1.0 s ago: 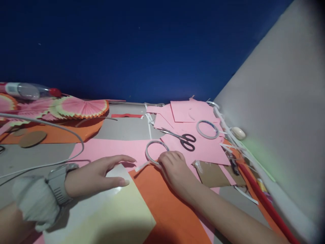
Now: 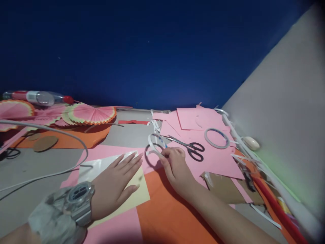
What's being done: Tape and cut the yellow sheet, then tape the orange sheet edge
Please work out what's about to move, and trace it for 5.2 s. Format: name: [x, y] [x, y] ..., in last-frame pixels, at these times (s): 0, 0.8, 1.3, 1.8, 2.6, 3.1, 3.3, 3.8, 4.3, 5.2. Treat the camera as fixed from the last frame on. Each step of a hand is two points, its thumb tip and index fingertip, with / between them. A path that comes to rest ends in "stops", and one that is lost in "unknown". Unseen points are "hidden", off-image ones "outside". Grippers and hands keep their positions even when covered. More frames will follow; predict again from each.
white double-sided tape roll: [157, 144] [154, 147] [157, 147] [156, 149] [127, 144] [124, 142] [122, 141] [119, 139] [118, 137] [116, 137]
pale yellow sheet with glossy white band: [116, 190] [113, 194] [113, 194] [113, 194] [113, 194] [113, 194] [113, 194] [113, 194] [113, 194] [147, 190]
orange paper sheet: [170, 213] [170, 213] [170, 213] [170, 213] [170, 213] [169, 208] [169, 206] [163, 173] [184, 123] [186, 124]
left hand: [138, 188]/[145, 162] [125, 165]/[125, 172] [118, 152]/[116, 161] [108, 142]/[108, 142] [115, 154]/[122, 156] [112, 152]/[118, 152] [110, 151]/[117, 151] [109, 149]/[114, 150] [106, 147]/[112, 149] [103, 146]/[111, 148]
right hand: [163, 156]/[162, 159] [158, 160]/[157, 163] [159, 158]/[158, 160] [158, 160]/[159, 162] [161, 182]/[162, 167] [164, 187]/[164, 173] [165, 175]/[170, 177] [182, 136]/[189, 142] [193, 120]/[196, 108] [168, 158]/[172, 163]

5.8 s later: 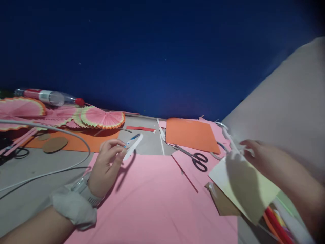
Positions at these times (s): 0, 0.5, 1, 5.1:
white double-sided tape roll: [132, 144] [133, 144] [125, 140] [147, 161]
orange paper sheet: [191, 134] [187, 129] [188, 167] [154, 216]
left hand: [123, 152]/[128, 155] [125, 152]/[129, 155] [116, 149]/[122, 149] [132, 167]/[139, 172]
right hand: [240, 149]/[237, 145] [205, 145]/[203, 143] [195, 163]/[186, 158] [178, 178]/[176, 157]

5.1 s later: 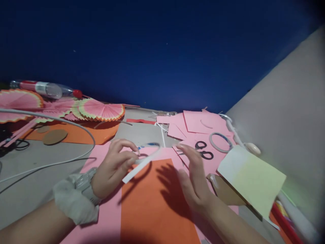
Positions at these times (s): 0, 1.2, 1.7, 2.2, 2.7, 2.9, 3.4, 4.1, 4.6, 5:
white double-sided tape roll: [147, 152] [156, 154] [155, 155] [154, 155] [181, 147] [185, 157] [183, 157] [183, 156] [182, 156] [173, 167]
left hand: [132, 158]/[139, 163] [137, 153]/[135, 164] [138, 153]/[136, 163] [137, 153]/[134, 166] [138, 155]/[135, 167] [143, 162]/[138, 170] [149, 188]/[142, 193] [151, 186]/[140, 195] [147, 174]/[141, 183] [139, 159]/[136, 162]

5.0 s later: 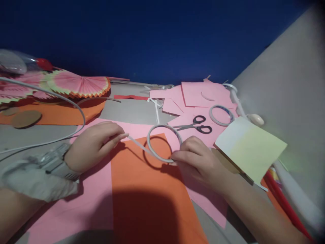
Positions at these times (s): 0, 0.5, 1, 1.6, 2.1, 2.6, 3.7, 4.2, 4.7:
white double-sided tape roll: [165, 143] [141, 130] [173, 124] [181, 127] [159, 142] [158, 142] [160, 144] [200, 127] [197, 128]
orange paper sheet: [151, 192] [151, 192] [151, 192] [154, 183] [154, 185] [154, 185] [156, 185] [162, 180] [166, 176]
left hand: [124, 137]/[123, 140] [112, 117]/[110, 125] [120, 126]/[121, 122] [135, 153]/[127, 151] [130, 147]/[122, 154] [125, 144]/[114, 152] [134, 150]/[135, 139] unknown
right hand: [178, 158]/[173, 161] [155, 139]/[155, 140] [187, 132]/[190, 135] [192, 137]/[191, 139] [161, 158]/[163, 163] [161, 157]/[164, 162] [167, 156]/[167, 160] [205, 140]/[203, 143] [201, 142]/[198, 143]

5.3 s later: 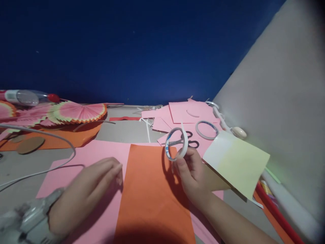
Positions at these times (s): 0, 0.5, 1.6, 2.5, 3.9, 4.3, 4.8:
white double-sided tape roll: [176, 144] [216, 132] [187, 145] [165, 146] [157, 156] [158, 157] [155, 160]
orange paper sheet: [154, 197] [154, 197] [154, 197] [161, 196] [165, 202] stops
left hand: [120, 171]/[119, 182] [109, 133]/[108, 140] [121, 155]/[108, 171] [134, 194]/[148, 182] [133, 175]/[128, 162] [130, 168]/[129, 170] [132, 173]/[129, 177]
right hand: [179, 157]/[178, 157] [209, 147]/[211, 148] [183, 162]/[181, 157] [170, 160]/[165, 159] [164, 167]/[160, 167] [165, 168]/[161, 169] [164, 173]/[159, 174]

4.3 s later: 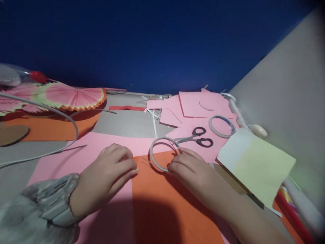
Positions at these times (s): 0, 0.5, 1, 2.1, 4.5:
white double-sided tape roll: [166, 155] [163, 160] [180, 158] [185, 158] [185, 158]
left hand: [135, 169]/[134, 171] [138, 176]/[134, 180] [139, 174]/[135, 177] [134, 160]/[134, 160] [139, 223]/[153, 209]
right hand: [176, 170]/[171, 171] [176, 177]/[169, 178] [176, 171]/[167, 165] [150, 164]/[152, 173] [147, 175]/[148, 180]

